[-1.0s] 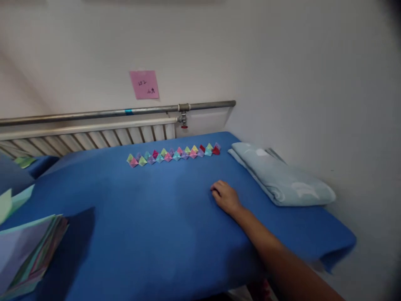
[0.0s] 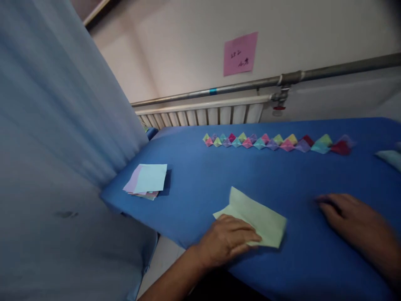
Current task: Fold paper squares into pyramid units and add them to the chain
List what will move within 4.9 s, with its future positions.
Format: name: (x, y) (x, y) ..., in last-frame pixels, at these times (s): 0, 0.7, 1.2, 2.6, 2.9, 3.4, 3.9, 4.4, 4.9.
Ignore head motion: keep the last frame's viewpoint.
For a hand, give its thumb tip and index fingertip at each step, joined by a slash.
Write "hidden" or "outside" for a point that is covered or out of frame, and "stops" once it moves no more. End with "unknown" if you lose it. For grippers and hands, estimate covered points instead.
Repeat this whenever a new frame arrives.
light green paper square: (254, 220) (245, 239) (237, 232) (241, 234) (240, 228) (238, 230) (235, 225) stops
left hand: (253, 240)/(261, 236) (224, 252)/(239, 251) (217, 240)/(221, 227) (224, 234)/(230, 235) (234, 247)/(242, 240) (235, 245)/(243, 245) (238, 240)/(238, 242) (236, 237)/(231, 241) (230, 234)/(238, 236)
right hand: (320, 202)/(318, 202) (298, 263)/(273, 238) (262, 251)/(253, 231) (257, 237)/(249, 231) (255, 233)/(248, 225) (275, 254)/(259, 242) (262, 242)/(261, 245) (259, 239)/(264, 245) (265, 244)/(256, 234)

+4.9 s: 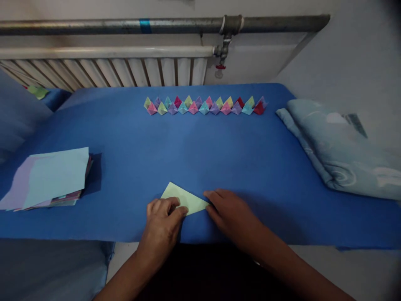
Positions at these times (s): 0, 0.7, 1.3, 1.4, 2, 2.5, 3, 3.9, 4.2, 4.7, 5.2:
light green paper square: (184, 200) (190, 201) (199, 213) (199, 214) (200, 211) (199, 205) (197, 201) (196, 197) (196, 201) (196, 201) (198, 194)
left hand: (179, 211)/(187, 209) (179, 217)/(186, 214) (177, 206)/(181, 202) (180, 208)/(188, 204) (192, 227)/(197, 213) (192, 217)/(196, 214) (191, 213)/(193, 214) (198, 218)/(211, 211) (187, 226)/(199, 215) (186, 217)/(190, 209) (190, 202)/(184, 196)
right hand: (210, 205)/(203, 199) (205, 221)/(212, 222) (198, 200)/(192, 184) (196, 200)/(187, 184) (220, 215)/(212, 211) (221, 221)/(210, 216) (218, 208)/(218, 214) (219, 207)/(211, 203) (219, 213)/(211, 211) (210, 209)/(202, 200) (213, 205)/(208, 193)

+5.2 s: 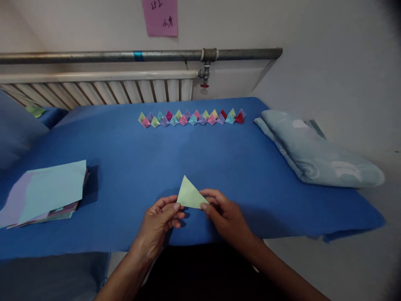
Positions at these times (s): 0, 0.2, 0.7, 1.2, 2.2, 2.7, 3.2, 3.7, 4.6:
light green paper square: (190, 195) (189, 191) (186, 204) (194, 209) (190, 208) (192, 203) (193, 198) (188, 208) (191, 201)
left hand: (183, 202)/(178, 198) (184, 203)/(179, 203) (176, 204)/(177, 210) (179, 207)/(180, 214) (189, 202)/(193, 189) (184, 200)/(190, 186) (188, 200)/(184, 181) (184, 192)/(180, 192) (186, 185)/(184, 193)
right hand: (204, 203)/(199, 194) (204, 204)/(197, 193) (204, 196)/(197, 192) (203, 197)/(194, 186) (194, 201)/(183, 195) (199, 195)/(188, 187) (202, 193)/(193, 189) (205, 197)/(197, 184) (195, 206)/(194, 184)

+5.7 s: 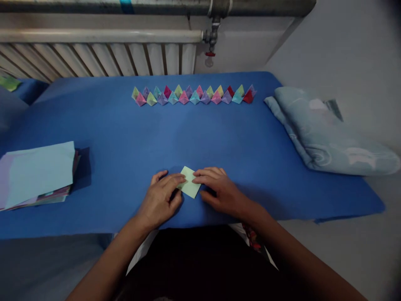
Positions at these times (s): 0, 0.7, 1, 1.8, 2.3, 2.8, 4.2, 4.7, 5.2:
left hand: (178, 191)/(189, 181) (179, 185)/(183, 181) (178, 181)/(179, 182) (176, 179)/(180, 174) (169, 193)/(183, 183) (186, 176)/(193, 179) (183, 184)/(186, 184) (177, 184)/(179, 183) (177, 182)/(177, 183)
right hand: (203, 190)/(189, 183) (200, 179)/(196, 182) (200, 176)/(200, 180) (198, 175)/(201, 176) (201, 174)/(203, 174) (203, 174)/(205, 173) (190, 183)/(186, 184) (191, 181)/(187, 184) (188, 179)/(188, 180)

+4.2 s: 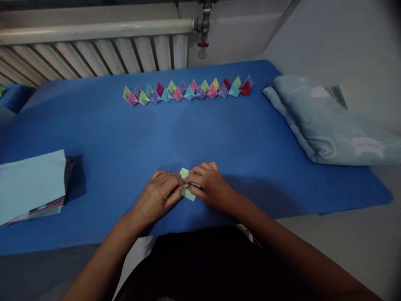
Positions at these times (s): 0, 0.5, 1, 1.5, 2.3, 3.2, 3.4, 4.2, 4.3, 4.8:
left hand: (182, 188)/(185, 187) (175, 188)/(178, 186) (175, 185)/(175, 186) (175, 183)/(174, 186) (176, 182)/(172, 186) (171, 199)/(183, 187) (180, 182)/(180, 186) (175, 180)/(179, 175) (175, 180)/(181, 174) (176, 186)/(179, 181)
right hand: (189, 185)/(185, 187) (190, 184)/(186, 186) (187, 181)/(187, 182) (187, 180)/(188, 182) (187, 179)/(188, 181) (187, 175)/(181, 170) (192, 171)/(184, 165) (207, 168)/(201, 162) stops

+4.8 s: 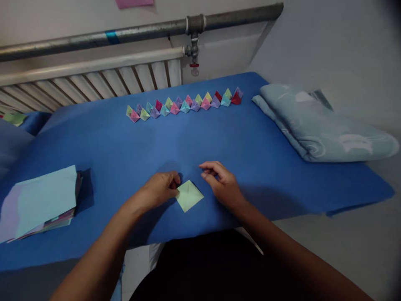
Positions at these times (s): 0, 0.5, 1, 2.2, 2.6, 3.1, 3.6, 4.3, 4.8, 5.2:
light green paper square: (189, 196) (189, 179) (188, 182) (193, 191) (191, 191) (191, 191) (192, 191) (194, 190) (192, 188) (191, 192)
left hand: (177, 193)/(179, 188) (185, 189)/(178, 186) (181, 182)/(185, 182) (183, 195)/(183, 198) (183, 194)/(181, 199) (183, 193)/(180, 199) (183, 193)/(182, 193) (187, 197)/(194, 188) (184, 194)/(192, 187) (181, 195)/(191, 187)
right hand: (204, 173)/(199, 168) (191, 184)/(186, 180) (197, 180)/(192, 183) (202, 192)/(203, 195) (200, 189)/(204, 192) (200, 189)/(206, 194) (200, 188)/(206, 193) (200, 189)/(206, 193) (194, 202)/(188, 198) (198, 210)/(190, 196)

